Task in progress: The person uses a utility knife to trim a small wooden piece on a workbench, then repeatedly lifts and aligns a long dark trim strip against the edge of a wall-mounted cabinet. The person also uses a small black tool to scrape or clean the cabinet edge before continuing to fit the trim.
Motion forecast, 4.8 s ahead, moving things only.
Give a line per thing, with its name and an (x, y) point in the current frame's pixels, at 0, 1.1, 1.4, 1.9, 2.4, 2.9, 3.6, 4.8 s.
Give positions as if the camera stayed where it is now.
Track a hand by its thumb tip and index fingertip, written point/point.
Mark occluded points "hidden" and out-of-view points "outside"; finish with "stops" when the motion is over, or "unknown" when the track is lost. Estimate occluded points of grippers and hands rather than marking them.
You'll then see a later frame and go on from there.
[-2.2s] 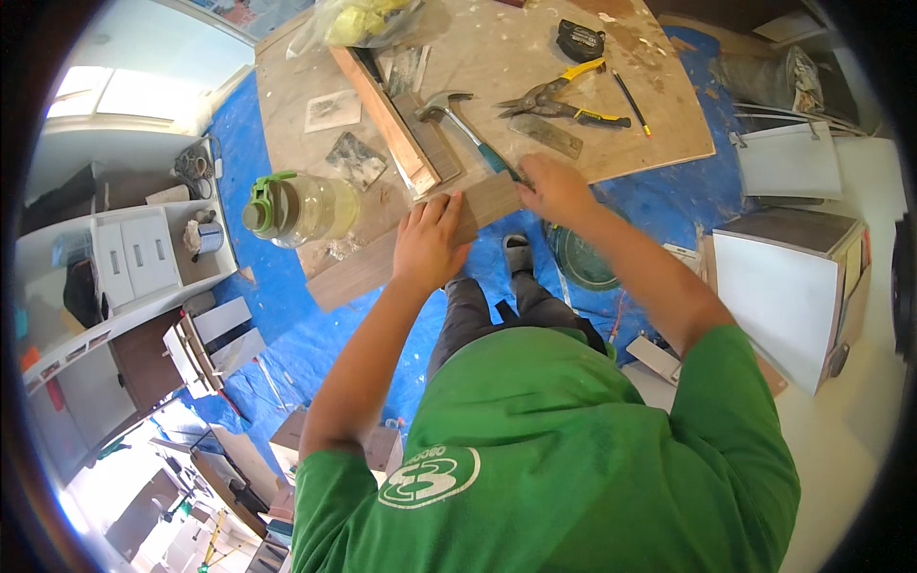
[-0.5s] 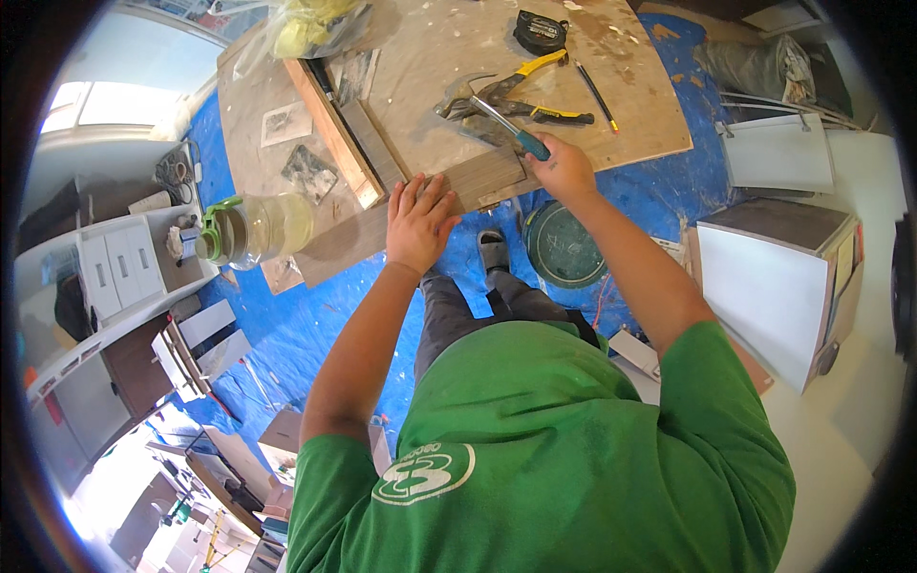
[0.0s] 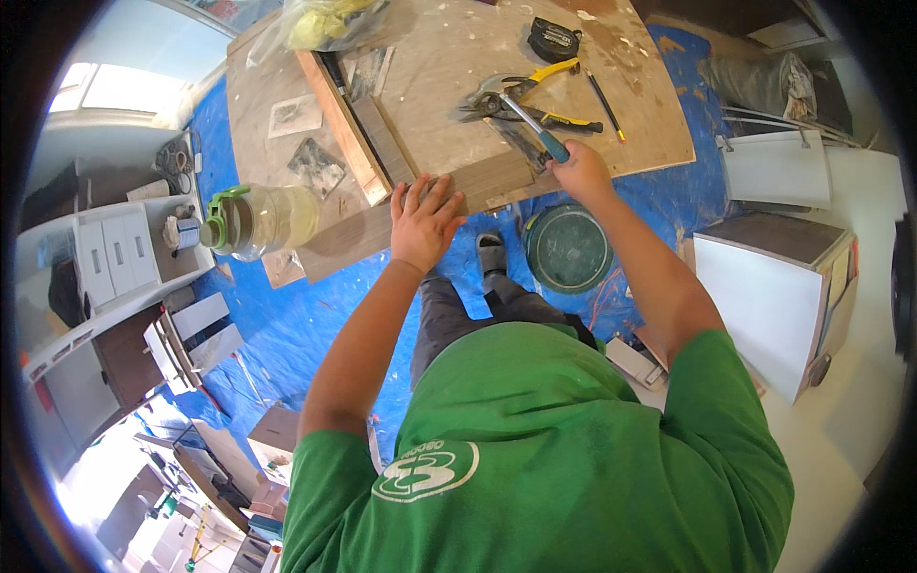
claw hammer with teal handle: (530, 123) (529, 121) (550, 126) (600, 140) (518, 174) (520, 183) (578, 201) (556, 165)
flat metal MaxSell scraper blade: (519, 143) (517, 149) (528, 161) (554, 204) (514, 239) (519, 249) (458, 139) (454, 141)
left hand: (462, 219)/(460, 196) (441, 219)/(448, 195) (442, 218)/(448, 195) (467, 234)/(475, 214) (507, 256)/(505, 222) (509, 260)/(511, 223) (443, 152)/(440, 124) (326, 269)/(322, 240)
right hand: (546, 167)/(560, 155) (539, 169)/(549, 161) (557, 179)/(568, 175) (595, 196)/(602, 197) (540, 234)/(548, 231) (539, 239)/(549, 239) (582, 238)/(587, 243) (596, 191)/(605, 204)

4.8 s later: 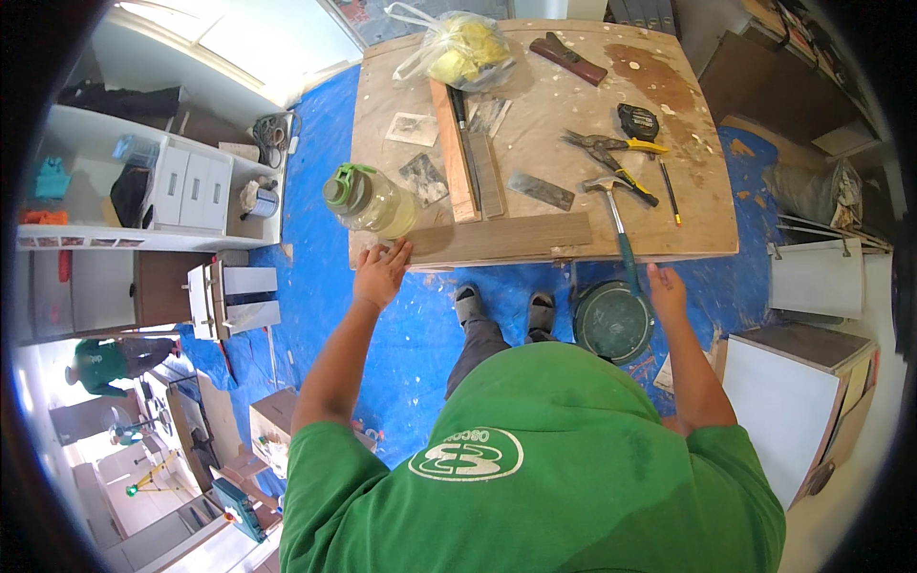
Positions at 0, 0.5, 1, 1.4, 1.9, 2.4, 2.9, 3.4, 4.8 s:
long dark notched trim strip: (476, 239) (536, 246) (659, 268) (684, 391) (709, 474) (677, 553) (535, 497) (586, 481) (627, 480)
left hand: (402, 268)/(407, 243) (415, 287)/(418, 266) (512, 293)/(543, 281) (479, 336)/(498, 331) (599, 506)/(656, 490) (597, 542)/(653, 547) (541, 397)/(541, 393) (614, 287)/(625, 289) (543, 349)/(539, 344)
right hand: (648, 266)/(653, 281) (610, 310)/(615, 323) (585, 269)/(597, 261) (634, 422)/(640, 412) (671, 518)/(661, 493) (626, 533)/(619, 523) (504, 499)/(506, 505) (552, 487)/(564, 489) (610, 486)/(601, 487)

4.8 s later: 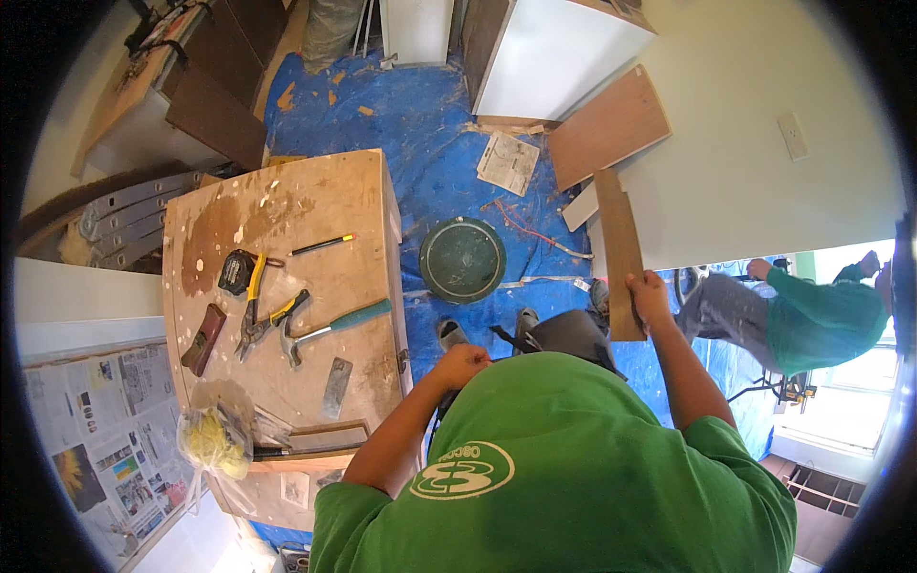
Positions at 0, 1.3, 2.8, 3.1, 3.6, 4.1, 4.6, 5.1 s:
long dark notched trim strip: (622, 255) (549, 52) hidden hidden hidden hidden hidden hidden
left hand: (488, 364)/(483, 366) (351, 187)/(327, 175) unknown
right hand: (628, 277)/(628, 284) (560, 70)/(554, 75) unknown

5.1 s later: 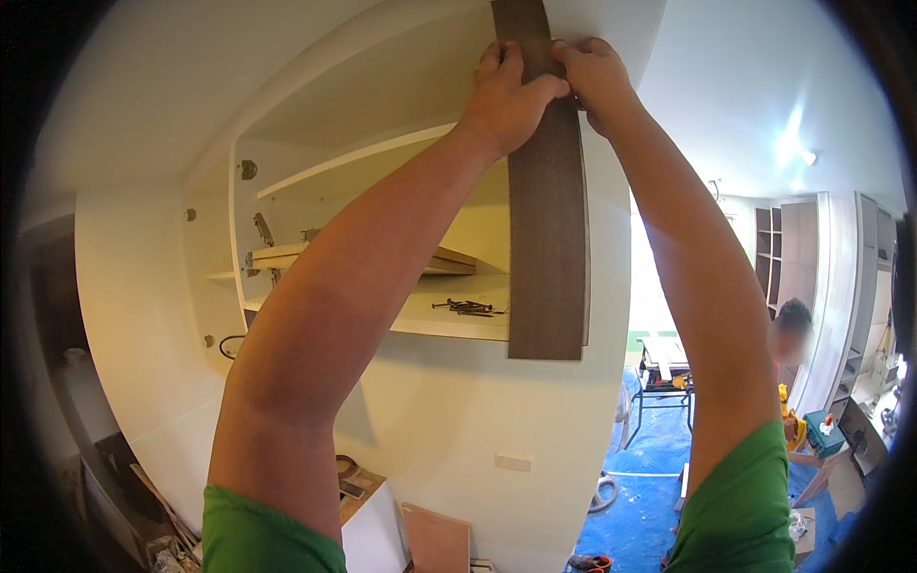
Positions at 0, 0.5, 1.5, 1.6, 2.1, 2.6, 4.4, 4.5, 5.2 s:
long dark notched trim strip: (545, 172) (544, 167) (559, 194) (557, 191) (571, 191) (565, 181) (559, 191) stops
left hand: (563, 98)/(518, 49) (524, 34)/outside (530, 34)/outside unknown
right hand: (554, 43)/(565, 51) (554, 42)/(573, 42) (558, 62)/(570, 50) (565, 63)/(576, 49) (559, 61)/(571, 46) (561, 60)/(572, 44) (560, 62)/(569, 55) (558, 62)/(566, 54) (555, 72)/(582, 77)

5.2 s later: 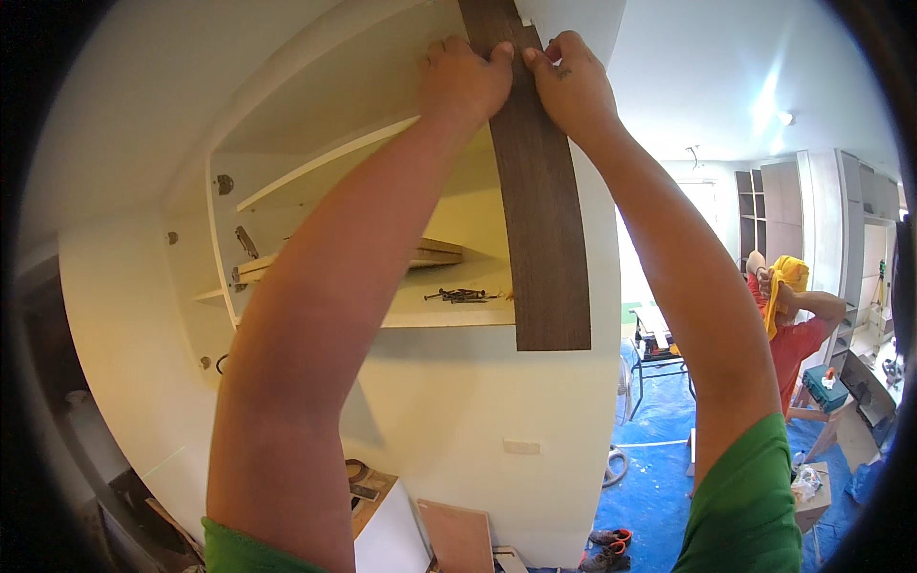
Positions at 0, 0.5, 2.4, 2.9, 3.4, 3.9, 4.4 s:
long dark notched trim strip: (536, 165) (464, 267) outside outside outside hidden hidden
left hand: (493, 46)/(457, 48) (416, 157)/(411, 183) outside outside outside unknown

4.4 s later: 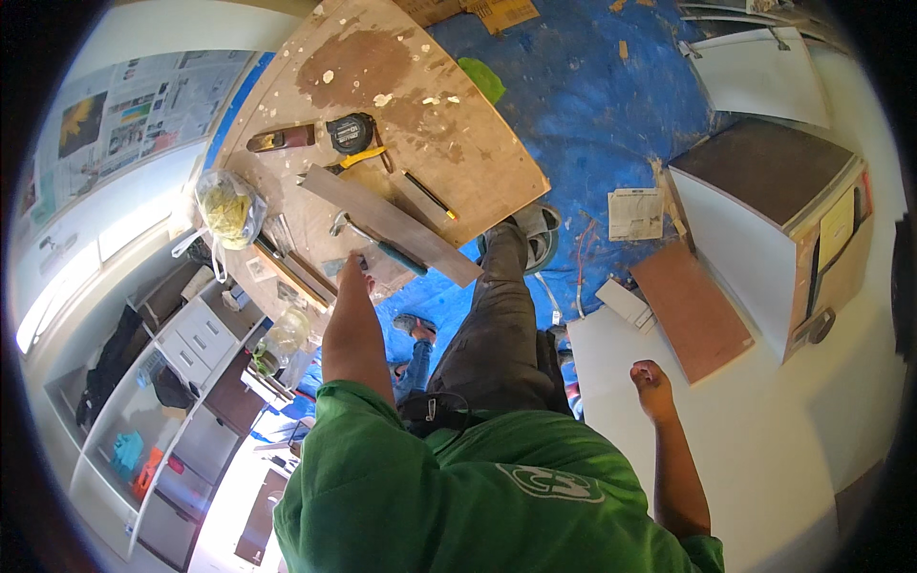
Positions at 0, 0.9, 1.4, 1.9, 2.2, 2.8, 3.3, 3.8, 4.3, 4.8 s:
left hand: (350, 249)/(358, 265) (406, 222)/(394, 209) (793, 295)/(812, 263) unknown
right hand: (632, 372)/(633, 369) (608, 383)/(608, 381) outside unknown

